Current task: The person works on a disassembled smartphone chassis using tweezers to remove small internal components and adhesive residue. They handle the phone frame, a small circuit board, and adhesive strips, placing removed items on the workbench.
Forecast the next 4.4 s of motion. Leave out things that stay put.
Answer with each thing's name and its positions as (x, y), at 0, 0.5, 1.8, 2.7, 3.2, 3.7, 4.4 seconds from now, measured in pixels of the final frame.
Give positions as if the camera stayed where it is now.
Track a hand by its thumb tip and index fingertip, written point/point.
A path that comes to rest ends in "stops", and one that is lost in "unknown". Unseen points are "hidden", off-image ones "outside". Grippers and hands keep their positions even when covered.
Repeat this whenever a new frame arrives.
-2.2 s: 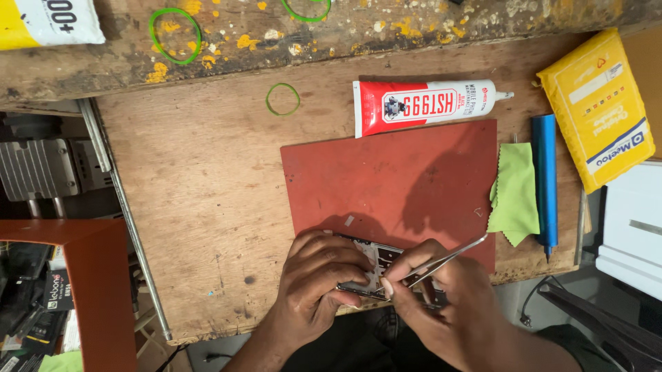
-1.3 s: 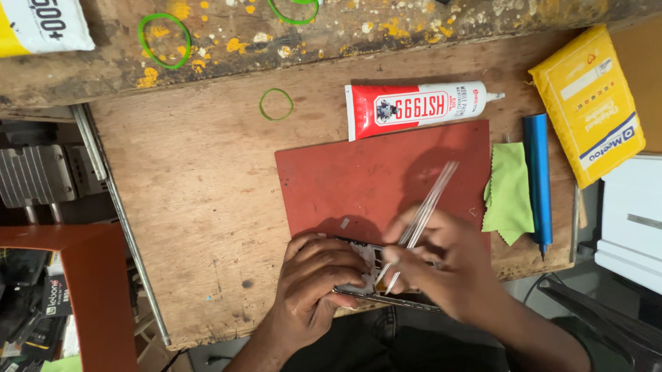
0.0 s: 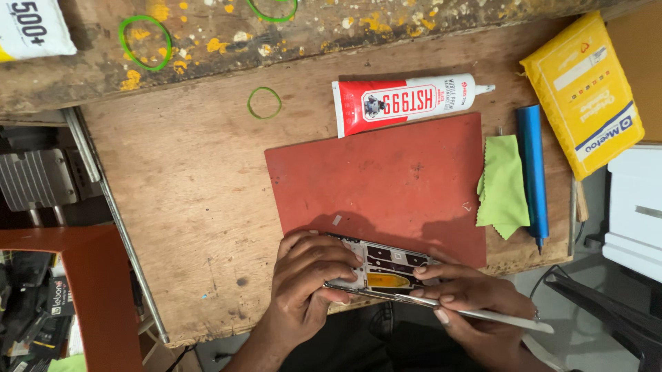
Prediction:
metal tweezers: (474, 312) (477, 321) (479, 325) (473, 326) (472, 324) (479, 306) (477, 328)
left hand: (352, 296)/(349, 278) (350, 294)/(348, 272) (352, 293)/(346, 273) (385, 298)/(383, 290) (385, 298)/(384, 284) (386, 303)/(386, 287) (376, 307)/(376, 285)
right hand: (432, 307)/(440, 297) (424, 310)/(438, 301) (435, 309)/(442, 299) (424, 312)/(434, 306) (422, 311)/(432, 302) (425, 297)/(431, 286) (410, 305)/(413, 288)

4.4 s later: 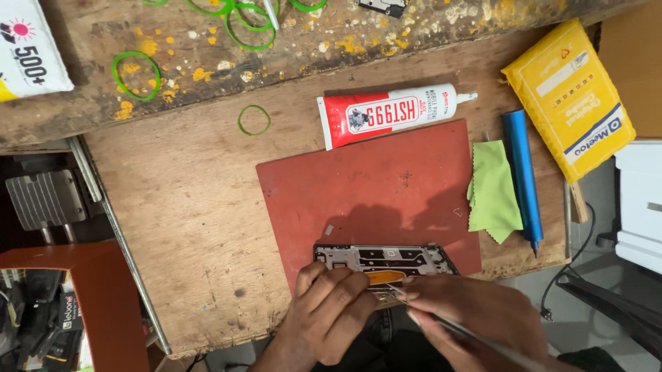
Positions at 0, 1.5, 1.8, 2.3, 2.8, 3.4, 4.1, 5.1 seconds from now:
metal tweezers: (471, 333) (450, 338) (470, 324) (410, 308) (465, 300) (448, 329) (468, 294) (440, 339)
left hand: (371, 314)/(370, 292) (376, 294)/(362, 288) (378, 293)/(361, 288) (379, 296)/(361, 289) (375, 294)/(362, 290) (379, 293)/(344, 300) (375, 290)/(349, 287) (378, 286)/(345, 279)
right hand: (405, 311)/(407, 294) (408, 323)/(412, 313) (421, 315)/(425, 300) (422, 321)/(422, 315) (415, 303)/(413, 285) (400, 297)/(394, 285) (418, 297)/(413, 283) (401, 317)/(398, 313)

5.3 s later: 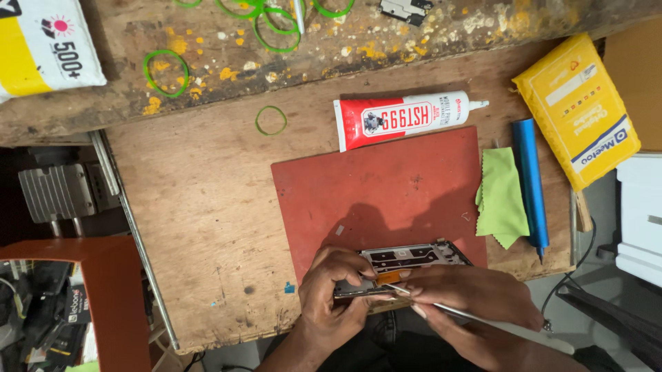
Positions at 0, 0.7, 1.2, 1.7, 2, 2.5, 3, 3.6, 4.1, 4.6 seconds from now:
metal tweezers: (476, 319) (479, 333) (470, 298) (470, 330) (467, 332) (487, 306) (477, 288) (475, 334) (450, 344) (405, 311)
left hand: (378, 285)/(355, 278) (384, 284)/(357, 276) (389, 286)/(355, 281) (381, 282)/(342, 286) (377, 279)/(339, 282) (388, 287)/(339, 280) (390, 289)/(342, 281) stops
right hand: (425, 314)/(420, 296) (422, 321)/(423, 302) (414, 299)/(411, 280) (399, 309)/(405, 299) (396, 309)/(402, 297) (432, 303)/(433, 289) (413, 295)/(417, 279) (410, 316)/(413, 304) (403, 324)/(414, 316) (427, 332)/(416, 318)

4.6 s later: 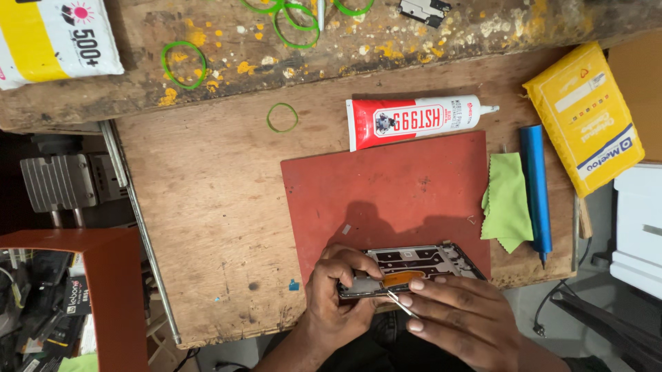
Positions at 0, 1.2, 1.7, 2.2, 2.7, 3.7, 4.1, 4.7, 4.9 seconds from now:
disassembled smartphone chassis: (401, 269) (400, 268) (402, 269) (398, 276) (391, 251) (380, 254) (370, 259) (370, 265) (364, 266)
metal tweezers: (409, 311) (459, 337) (452, 343) (526, 316) (466, 294) (419, 245) (408, 235) (378, 212) (370, 213)
left hand: (393, 285)/(351, 281) (395, 287)/(351, 279) (389, 284)/(351, 280) (396, 301)/(354, 302) (367, 301)/(353, 264) (358, 290)/(353, 256) (359, 290)/(349, 255) (357, 292)/(339, 253) (357, 288)/(342, 263)
right hand: (430, 332)/(421, 319) (401, 315)/(397, 307) (412, 325)/(423, 319) (464, 310)/(464, 283) (421, 288)/(423, 273) (397, 268)/(396, 246) (384, 257)/(389, 244) (373, 248)/(370, 231) (370, 252)/(368, 232)

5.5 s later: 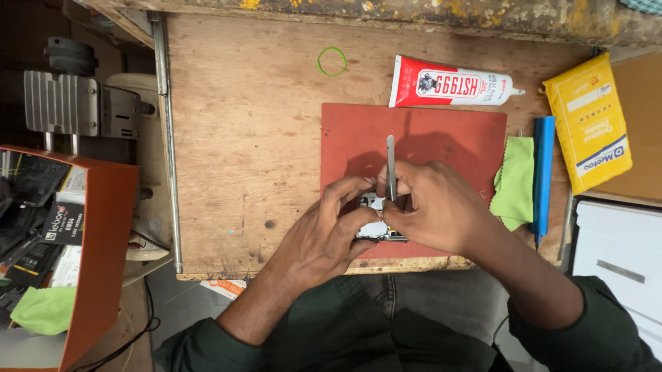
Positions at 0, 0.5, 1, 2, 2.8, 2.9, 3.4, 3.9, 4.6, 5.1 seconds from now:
disassembled smartphone chassis: (385, 221) (384, 221) (379, 222) (449, 212) (398, 234) (397, 234) (397, 238) stops
metal tweezers: (392, 173) (389, 170) (376, 169) (597, 298) (501, 256) (481, 253) (456, 250) (458, 241) (455, 234) (446, 242)
left hand: (374, 247)/(374, 210) (373, 248)/(374, 208) (372, 247)/(370, 201) (444, 225)/(435, 201) (388, 266)/(350, 194) (381, 267)/(349, 198) (381, 271)/(355, 209) (378, 268)/(359, 215) (381, 274)/(359, 216) (375, 271)/(359, 215)
right hand: (388, 210)/(386, 192) (384, 209)/(385, 192) (378, 212)/(380, 192) (559, 292)/(562, 280) (540, 283)/(505, 249) (508, 273)/(485, 247) (449, 249)/(452, 236) (453, 245)/(458, 237) (450, 239)/(455, 231) (443, 244)/(447, 239)

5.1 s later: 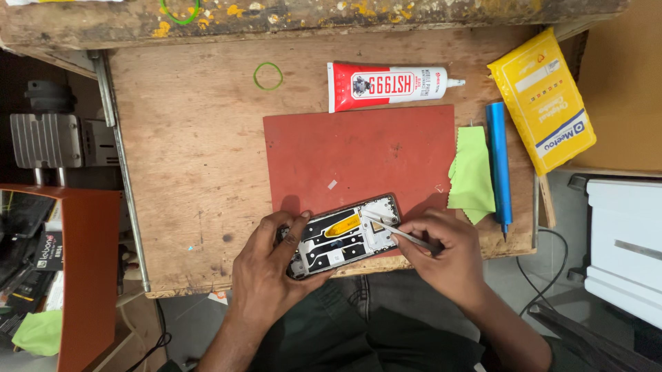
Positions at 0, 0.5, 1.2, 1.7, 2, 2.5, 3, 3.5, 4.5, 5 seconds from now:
metal tweezers: (400, 234) (404, 237) (398, 235) (402, 230) (400, 230) (404, 226) (402, 223) (389, 210) stops
right hand: (398, 236)/(401, 231) (399, 238)/(405, 234) (394, 239)/(397, 230) (400, 234)/(404, 228) (400, 235)/(401, 226) (400, 231)/(405, 222) (397, 229)/(407, 218) (406, 219)/(397, 207) stops

